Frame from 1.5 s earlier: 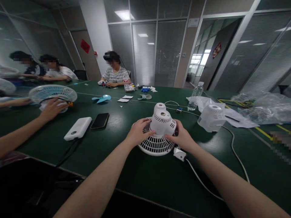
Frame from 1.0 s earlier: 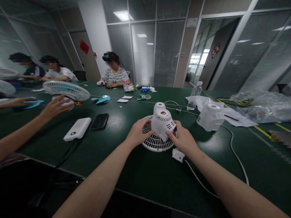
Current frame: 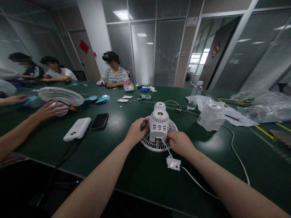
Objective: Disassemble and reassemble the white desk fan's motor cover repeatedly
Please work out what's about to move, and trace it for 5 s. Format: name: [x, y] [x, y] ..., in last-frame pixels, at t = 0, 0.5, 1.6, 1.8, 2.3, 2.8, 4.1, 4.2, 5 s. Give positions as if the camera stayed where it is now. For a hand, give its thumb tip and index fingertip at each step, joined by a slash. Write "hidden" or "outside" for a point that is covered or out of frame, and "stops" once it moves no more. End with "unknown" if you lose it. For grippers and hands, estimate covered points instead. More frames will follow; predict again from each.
left hand: [147, 126]/[149, 122] [151, 130]/[151, 121] [154, 136]/[152, 116] [155, 137]/[152, 116] [156, 137]/[151, 115] [156, 138]/[153, 116] [158, 137]/[154, 117] stops
right hand: [171, 138]/[167, 141] [172, 136]/[168, 139] [173, 136]/[169, 138] [173, 136]/[169, 139] [176, 130]/[171, 125] [170, 128]/[171, 115] [166, 136]/[170, 117] [165, 135]/[170, 116] [168, 135]/[171, 117]

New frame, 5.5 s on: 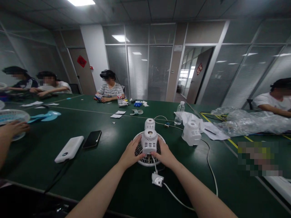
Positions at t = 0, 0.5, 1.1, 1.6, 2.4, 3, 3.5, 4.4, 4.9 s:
left hand: [145, 154]/[141, 136] [144, 153]/[141, 136] [144, 152]/[142, 137] [144, 148]/[143, 138] [143, 138]/[144, 132] [142, 138]/[144, 133] [142, 138]/[144, 133] [147, 150]/[148, 134] [147, 152]/[148, 135]

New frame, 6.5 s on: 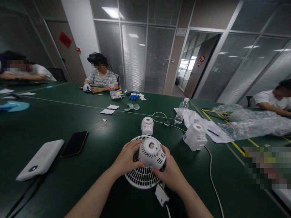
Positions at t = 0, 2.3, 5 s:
white fan grille with motor: [144, 163] [219, 189] hidden
white vented motor cover: [152, 153] [240, 188] [202, 130]
left hand: [146, 165]/[145, 143] [132, 148]/[133, 145] [131, 148]/[133, 144]
right hand: [156, 169]/[159, 144] [237, 202]/[253, 194] unknown

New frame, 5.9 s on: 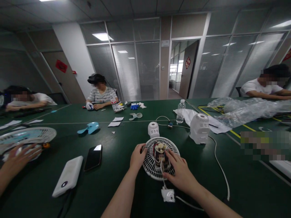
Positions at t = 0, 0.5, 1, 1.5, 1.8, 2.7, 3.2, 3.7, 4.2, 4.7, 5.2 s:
white fan grille with motor: [161, 158] [160, 158] [160, 157] [157, 154] [158, 155] [157, 153] stops
white vented motor cover: [154, 130] [154, 130] [155, 127] [168, 130] [162, 139] [156, 145] stops
left hand: [145, 147]/[146, 144] [149, 146]/[146, 142] [147, 145]/[146, 141] [145, 144]/[142, 140] [145, 144]/[144, 137] [151, 148]/[148, 138] stops
right hand: [166, 171]/[165, 150] [159, 134]/[159, 125] [158, 133]/[159, 123] [174, 137]/[176, 126] [170, 146]/[171, 132] [163, 157]/[164, 141] [163, 159]/[165, 140] [165, 157]/[165, 142] [163, 161]/[166, 142] [163, 162]/[164, 142] [164, 160]/[165, 142]

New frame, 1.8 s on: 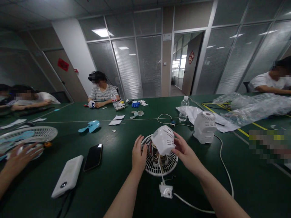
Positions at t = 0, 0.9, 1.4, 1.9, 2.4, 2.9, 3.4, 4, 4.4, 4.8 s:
white vented motor cover: [164, 140] [157, 147] [156, 145] [157, 147] [159, 147] [157, 145] [157, 146] stops
left hand: [145, 145]/[144, 137] [152, 149]/[149, 138] [149, 146]/[148, 138] [150, 147]/[149, 138] [152, 149]/[149, 139] [149, 148]/[148, 140] [150, 149]/[147, 139] [151, 148]/[148, 138] [151, 150]/[148, 139] [161, 161]/[148, 137]
right hand: [172, 148]/[174, 132] [165, 160]/[166, 142] [165, 162]/[167, 141] [167, 160]/[167, 143] [164, 164]/[168, 143] [165, 165]/[166, 143] [166, 163]/[167, 143] [166, 162]/[167, 143] [169, 160]/[168, 144] [169, 160]/[169, 145]

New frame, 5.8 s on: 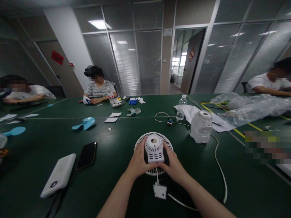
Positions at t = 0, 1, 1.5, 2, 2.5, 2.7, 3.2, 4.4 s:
white vented motor cover: [154, 148] [154, 148] [155, 147] [156, 147] [156, 147] [156, 147] [157, 147] [161, 149]
left hand: [156, 164]/[146, 137] [155, 164]/[146, 137] [154, 163]/[145, 138] [154, 162]/[149, 139] [157, 163]/[149, 139] [157, 164]/[149, 139] [155, 162]/[149, 140] [145, 148]/[147, 141]
right hand: [160, 163]/[163, 141] [160, 162]/[163, 141] [162, 159]/[164, 141] [161, 160]/[164, 140] [161, 161]/[163, 140] [162, 160]/[164, 140] [162, 160]/[163, 140] [167, 157]/[167, 143]

